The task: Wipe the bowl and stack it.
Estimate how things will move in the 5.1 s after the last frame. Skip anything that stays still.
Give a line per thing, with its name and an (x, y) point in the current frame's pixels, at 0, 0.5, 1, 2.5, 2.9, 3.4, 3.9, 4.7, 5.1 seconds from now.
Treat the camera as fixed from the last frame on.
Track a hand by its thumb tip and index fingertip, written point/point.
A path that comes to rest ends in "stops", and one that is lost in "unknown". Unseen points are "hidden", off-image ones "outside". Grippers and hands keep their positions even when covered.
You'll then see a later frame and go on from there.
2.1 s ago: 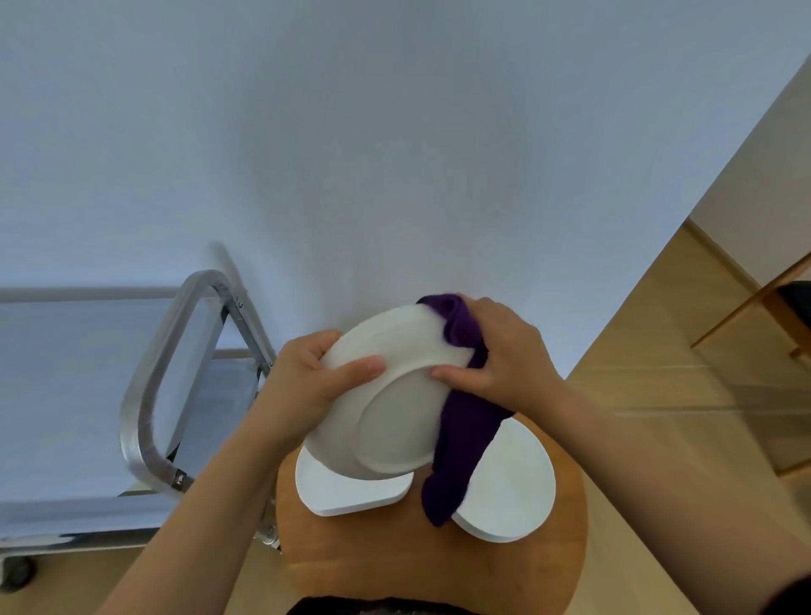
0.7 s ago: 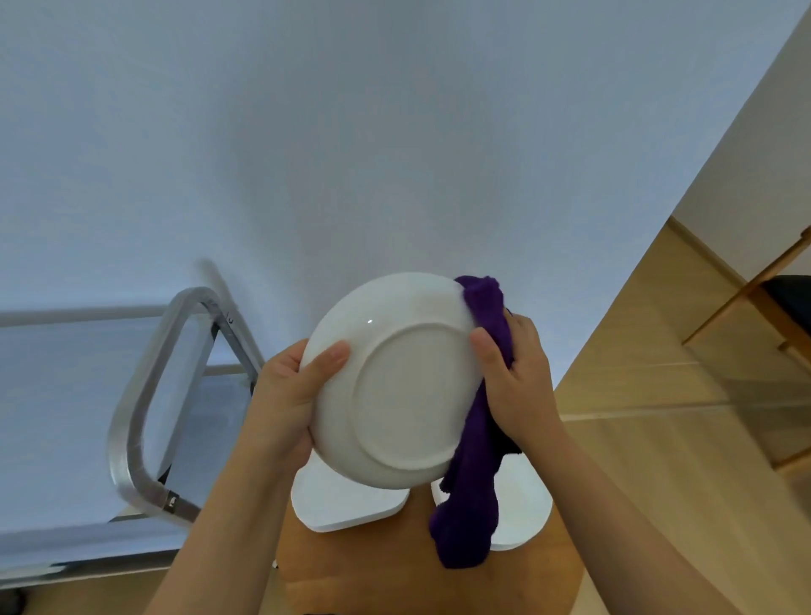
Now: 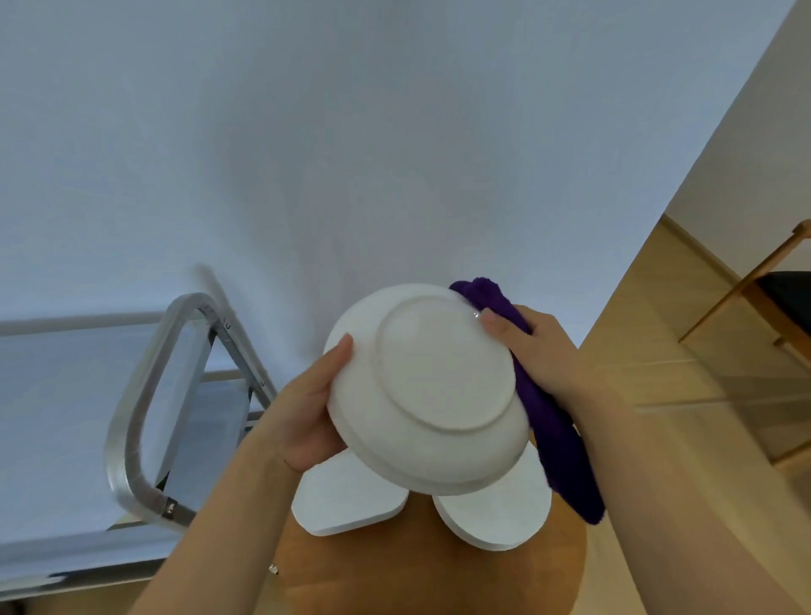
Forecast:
white shallow bowl: (428, 387) (388, 337) (417, 370) (478, 445) (494, 498) (482, 492) (483, 490) (502, 511) (502, 511)
purple cloth: (539, 399) (442, 352) (482, 460) (561, 500) (586, 540) (622, 544) (549, 489) (501, 427) (495, 399)
left hand: (363, 340)/(396, 345) (407, 340)/(422, 343) (436, 372)/(443, 378) (425, 457)/(431, 455) (449, 506)/(456, 508) (440, 496)/(445, 506) (442, 493)/(438, 509) (398, 403)/(392, 412) (385, 399)/(380, 393)
right hand: (481, 308)/(473, 320) (435, 351)/(432, 319) (450, 305)/(440, 305) (542, 443)/(548, 451) (570, 497)/(574, 501) (567, 512)/(588, 524) (529, 457)/(540, 464) (479, 383)/(488, 394) (489, 359)/(489, 376)

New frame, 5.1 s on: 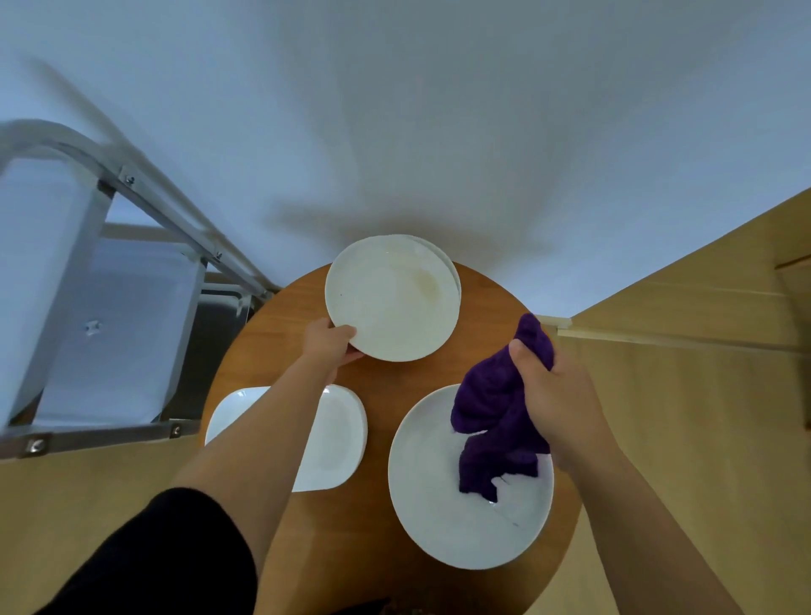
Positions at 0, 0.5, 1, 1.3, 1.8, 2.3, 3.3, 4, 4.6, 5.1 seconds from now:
white shallow bowl: (393, 298) (400, 334) (401, 478) (378, 602) (384, 517) (349, 497) (309, 561) (380, 594) (272, 520) (313, 528)
purple cloth: (501, 408) (437, 358) (313, 458) (373, 561) (454, 515) (439, 516) (382, 550) outside outside (333, 587)
left hand: (352, 330)/(348, 316) (347, 361)/(350, 347) (265, 469)/(294, 468) (246, 527)/(284, 523) (236, 509)/(248, 503) (162, 438)/(257, 401) (89, 472)/(250, 437) (81, 535)/(250, 511) outside/(148, 482) (29, 493)/(269, 412)
right hand: (512, 335)/(503, 365) (451, 252)/(442, 231) (282, 520)/(282, 423) (300, 489)/(322, 420) (430, 464)/(477, 423) (418, 448)/(451, 390) (311, 558)/(324, 424) (158, 562)/(185, 421) outside (275, 569)/(301, 401)

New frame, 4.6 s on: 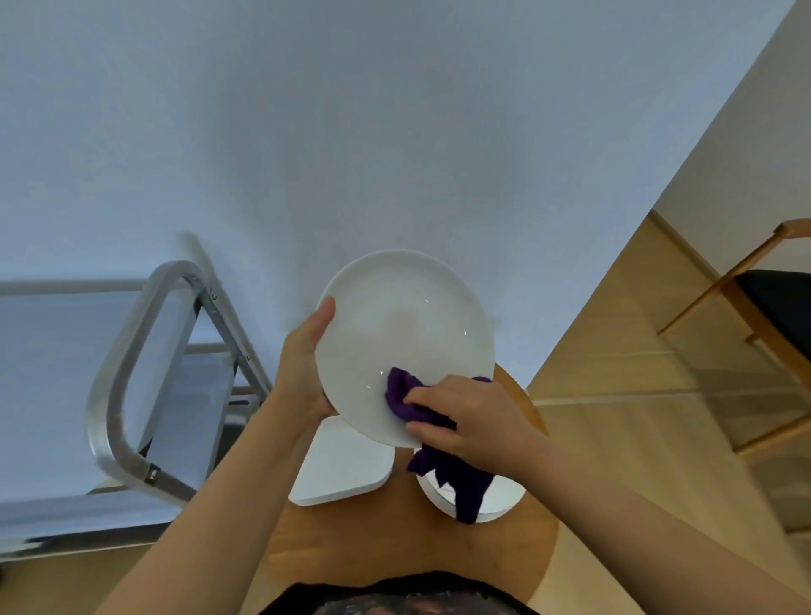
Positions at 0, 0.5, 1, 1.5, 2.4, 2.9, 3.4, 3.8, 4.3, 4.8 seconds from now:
white shallow bowl: (404, 347) (416, 360) (409, 334) (416, 317) (378, 364) (412, 332) (420, 299) (412, 389) (419, 345) (422, 291)
purple cloth: (441, 446) (428, 379) (394, 396) (492, 362) (460, 384) (468, 360) (466, 367) (495, 385) (497, 348) (435, 374)
left hand: (333, 299)/(382, 307) (359, 302)/(399, 308) (380, 279)/(382, 298) (348, 308)/(379, 329) (406, 294)/(359, 330) (346, 269)/(334, 325) (314, 266)/(347, 280) (407, 291)/(411, 324) (387, 265)/(359, 301) (362, 257)/(377, 289)
right hand: (410, 421)/(405, 407) (407, 366)/(408, 306) (379, 415)/(385, 364) (449, 353)/(440, 314) (400, 363)/(374, 247) (470, 266)/(488, 222) (464, 295)/(518, 258) (422, 357)/(428, 276) (445, 295)/(487, 220) (479, 318)/(501, 292)

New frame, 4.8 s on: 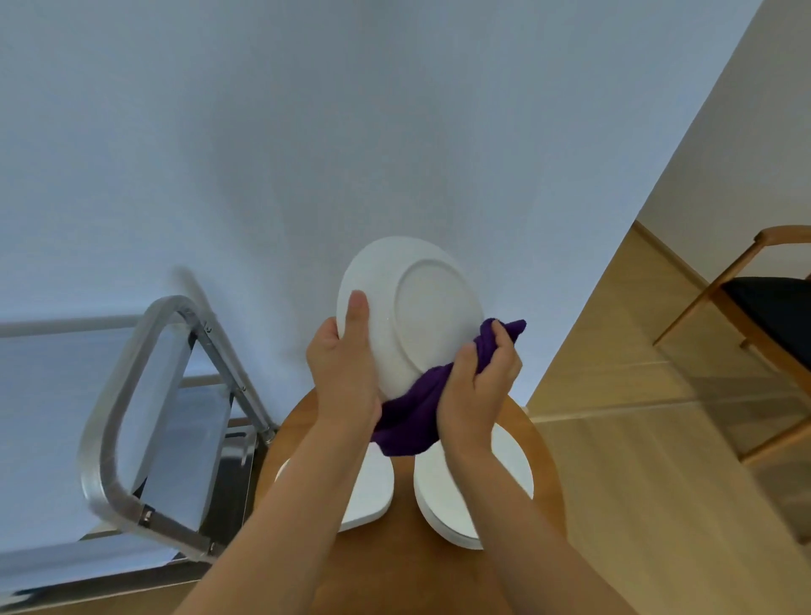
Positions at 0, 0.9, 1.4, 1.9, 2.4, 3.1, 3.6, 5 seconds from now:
white shallow bowl: (409, 320) (399, 368) (444, 396) (478, 460) (465, 484) (468, 486) (479, 508) (479, 508)
purple cloth: (428, 399) (439, 440) (521, 453) (559, 510) (578, 490) (528, 480) (486, 423) (395, 365)
left hand: (350, 289)/(366, 319) (351, 320)/(357, 355) (490, 433)/(448, 436) (431, 461)/(425, 467) (427, 482)/(431, 489) (427, 476)/(421, 497) (377, 408)/(374, 420) (365, 395)/(364, 387)
right hand: (468, 342)/(489, 315) (449, 395)/(444, 372) (501, 372)/(504, 388) (540, 472)/(542, 460) (574, 450)/(578, 449) (511, 448)/(515, 441) (480, 392)/(477, 394) (386, 379)/(395, 386)

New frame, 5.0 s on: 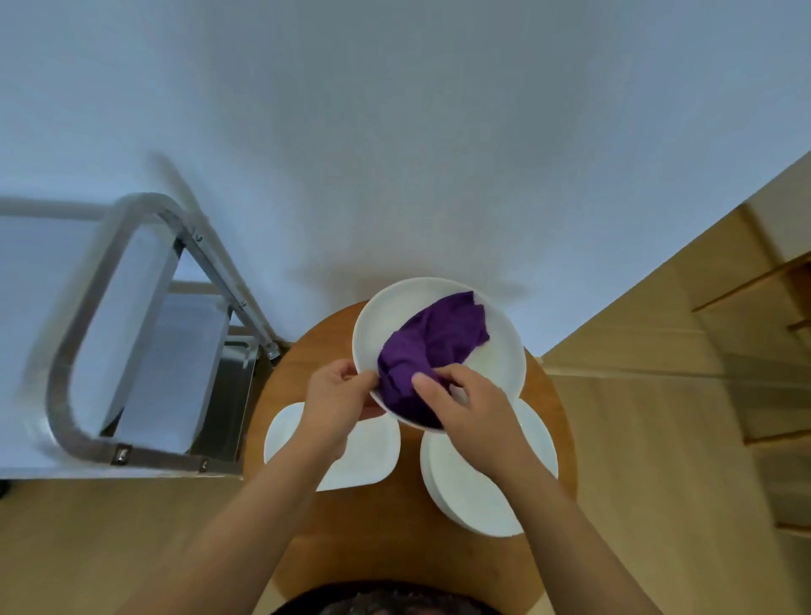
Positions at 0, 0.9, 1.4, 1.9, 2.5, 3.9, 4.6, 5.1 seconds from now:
white shallow bowl: (438, 354) (445, 398) (440, 395) (437, 387) (427, 380) (430, 436) (498, 469) (411, 411)
purple cloth: (424, 351) (401, 450) (458, 411) (476, 414) (461, 399) (485, 437) (465, 372) (429, 476)
left hand: (378, 371)/(379, 361) (357, 389)/(371, 398) (352, 393)/(367, 396) (342, 378)/(350, 426) (342, 377)/(356, 367) (340, 393)/(360, 386) (406, 408)/(441, 410) (286, 375)/(345, 347)
right hand: (410, 372)/(420, 378) (430, 495)/(373, 441) (495, 447)/(450, 398) (485, 417)/(504, 392) (461, 421)/(487, 400) (518, 386)/(516, 361) (445, 355)/(532, 315) (418, 510)/(389, 433)

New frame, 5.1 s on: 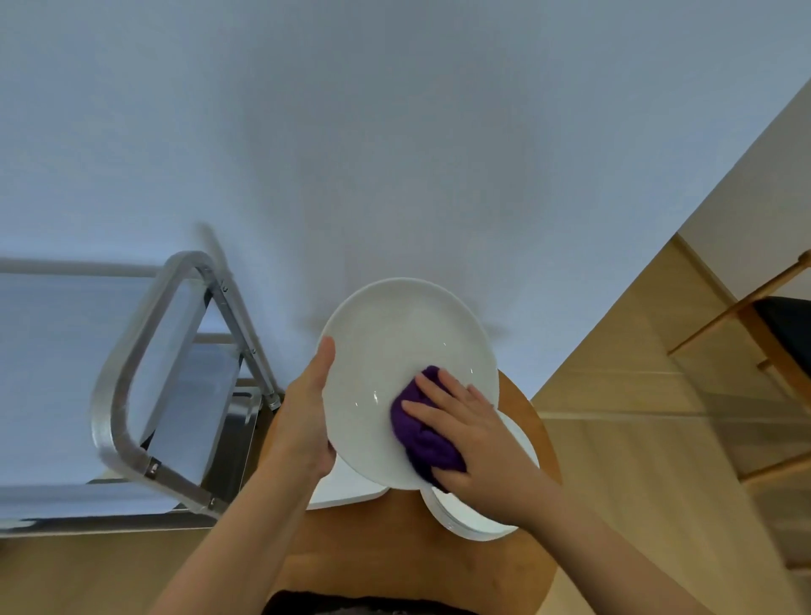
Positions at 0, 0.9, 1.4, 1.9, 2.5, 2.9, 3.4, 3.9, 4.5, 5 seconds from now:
white shallow bowl: (409, 382) (428, 376) (443, 364) (389, 353) (406, 350) (447, 290) (454, 372) (456, 340) (440, 346) (431, 368)
purple cloth: (424, 429) (402, 412) (536, 384) (508, 346) (463, 361) (494, 336) (520, 353) (527, 359) (490, 391) (471, 399)
left hand: (325, 341)/(360, 336) (376, 315)/(386, 338) (353, 327)/(393, 350) (365, 282)/(335, 330) (404, 301)/(349, 323) (365, 249)/(388, 287) (419, 314)/(428, 320) (447, 341)/(471, 332) (465, 356)/(464, 354) (454, 361)/(457, 353)
right hand: (418, 458)/(393, 396) (371, 463)/(390, 372) (470, 399)/(476, 336) (503, 329)/(534, 283) (441, 380)/(480, 260) (492, 324)/(541, 284) (506, 338)/(508, 322) (506, 355)/(494, 347) (481, 381)/(466, 378) (448, 376)/(444, 366)

